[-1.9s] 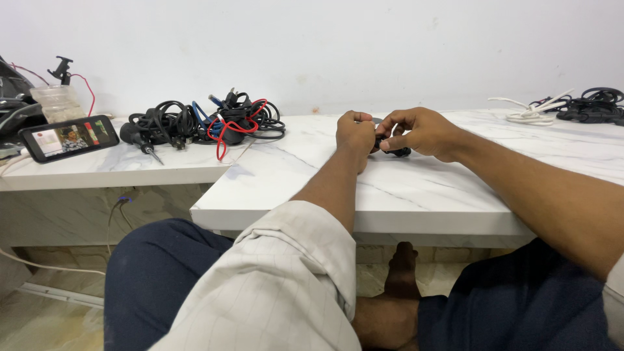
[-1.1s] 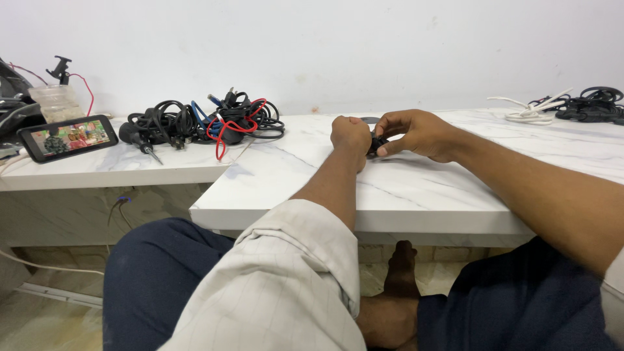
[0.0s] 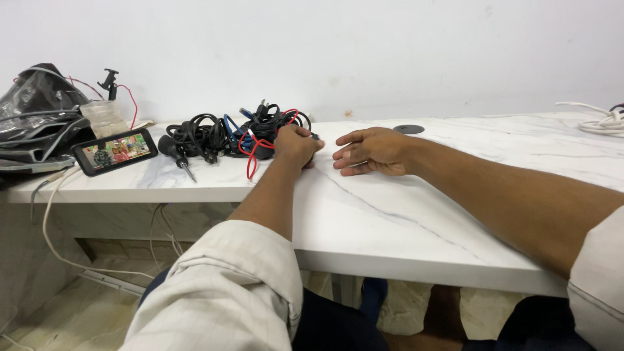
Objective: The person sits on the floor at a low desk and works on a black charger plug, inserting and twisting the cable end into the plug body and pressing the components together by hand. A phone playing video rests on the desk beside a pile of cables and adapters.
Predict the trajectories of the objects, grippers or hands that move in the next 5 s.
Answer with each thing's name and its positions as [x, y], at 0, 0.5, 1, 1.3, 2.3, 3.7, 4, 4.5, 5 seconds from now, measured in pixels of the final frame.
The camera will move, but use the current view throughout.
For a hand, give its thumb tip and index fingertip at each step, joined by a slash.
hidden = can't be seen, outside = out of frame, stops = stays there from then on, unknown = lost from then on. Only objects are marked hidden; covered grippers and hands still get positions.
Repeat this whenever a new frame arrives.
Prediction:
coiled black USB cable: [578, 116] [578, 116] [578, 116] [578, 116] [476, 122] [410, 128] [404, 132] [399, 134] [403, 139]
left hand: [321, 145]/[307, 139] [293, 150]/[293, 149] [354, 150]/[338, 142] [391, 150]/[388, 138] [454, 159]/[453, 145] [426, 140]/[399, 135] [421, 142]/[394, 139] [394, 132]/[395, 134] [398, 126]/[400, 132]
right hand: [348, 154]/[341, 146] [331, 163]/[324, 161] [355, 147]/[349, 147] [401, 131]/[400, 132] [474, 140]/[484, 115] [415, 121]/[414, 121] [411, 130]/[409, 128] [402, 135]/[398, 125] [405, 134]/[406, 125]

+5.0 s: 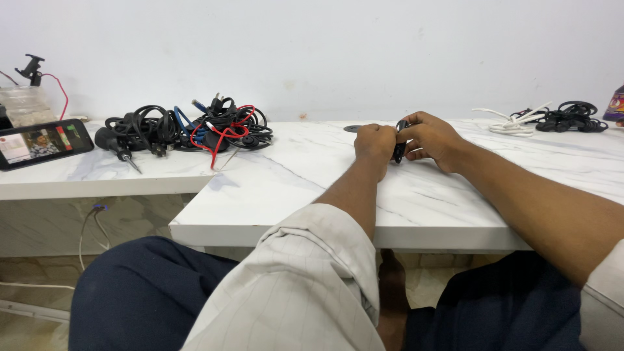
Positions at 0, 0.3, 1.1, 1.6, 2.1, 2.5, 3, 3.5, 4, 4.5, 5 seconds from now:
coiled black USB cable: [400, 143] [397, 141] [397, 137] [393, 137] [382, 125] [389, 136] [388, 122] [386, 124] [387, 121] [389, 122] [389, 130]
left hand: [391, 130]/[392, 136] [386, 131]/[389, 135] [385, 125]/[388, 130] [384, 124]/[389, 125] [381, 129]/[380, 122] [391, 127]/[389, 130] [391, 124]/[389, 127] [386, 124]/[387, 131] [392, 126]/[390, 126] [392, 129]/[388, 121] [391, 138]/[386, 129]
right hand: [398, 137]/[399, 129] [395, 137]/[395, 126] [395, 132]/[395, 123] [393, 134]/[393, 122] [387, 135]/[388, 113] [388, 143]/[393, 125] [395, 129]/[393, 130] [403, 135]/[398, 127] [406, 128]/[404, 134] [408, 129]/[410, 135] [407, 133]/[410, 139]

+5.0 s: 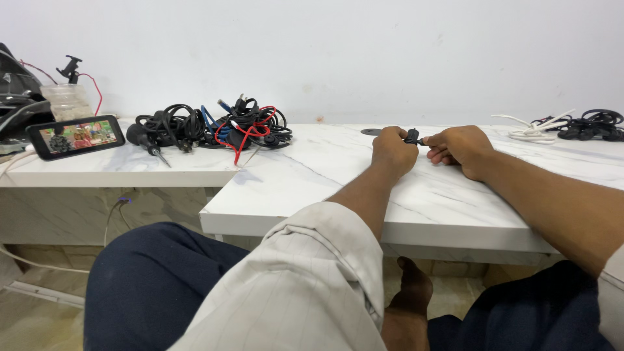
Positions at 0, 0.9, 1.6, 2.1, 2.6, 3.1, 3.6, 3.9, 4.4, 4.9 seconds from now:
coiled black USB cable: [411, 137] [415, 135] [386, 132] [394, 131] [388, 134] [385, 138] [390, 130] [391, 129] [394, 132] [396, 134]
left hand: [411, 146]/[406, 137] [406, 140]/[405, 129] [386, 132]/[386, 139] [396, 141]/[390, 135] [388, 124]/[391, 138] [384, 128]/[389, 137] [388, 128]/[388, 136] [393, 134]/[391, 130] [400, 141]/[391, 133] [399, 143]/[395, 132]
right hand: [427, 142]/[429, 147] [434, 141]/[433, 151] [404, 141]/[396, 142] [418, 135]/[408, 138] [408, 127]/[403, 132] [395, 136]/[384, 131] [402, 125]/[389, 129] [406, 118]/[399, 129] [410, 121]/[403, 132] [410, 127]/[408, 127]

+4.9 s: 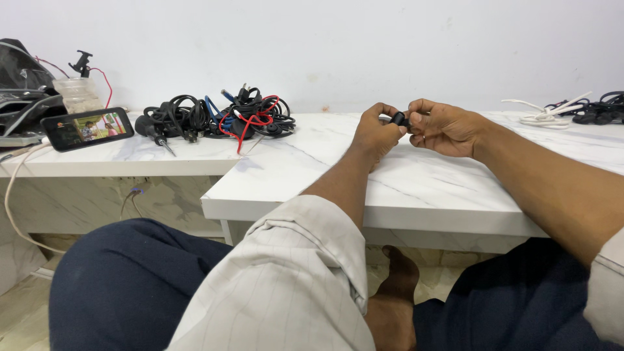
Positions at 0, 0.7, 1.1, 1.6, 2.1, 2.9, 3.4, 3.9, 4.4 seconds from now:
coiled black USB cable: [399, 120] [387, 117] [389, 122] [389, 119] [387, 118] [389, 117] [391, 115] [387, 130] [394, 134]
left hand: [402, 130]/[398, 118] [392, 121]/[387, 120] [393, 128]/[390, 127] [393, 124]/[389, 122] [389, 120]/[387, 121] [391, 117]/[392, 119] [389, 118]/[388, 116] [383, 120]/[379, 121] [384, 114]/[379, 118]
right hand: [412, 112]/[411, 112] [403, 125]/[394, 127] [402, 136]/[395, 135] [401, 129]/[394, 129] [397, 120]/[392, 124] [401, 107]/[395, 119] [407, 97]/[400, 117] [392, 125]/[395, 118] [391, 128]/[393, 115]

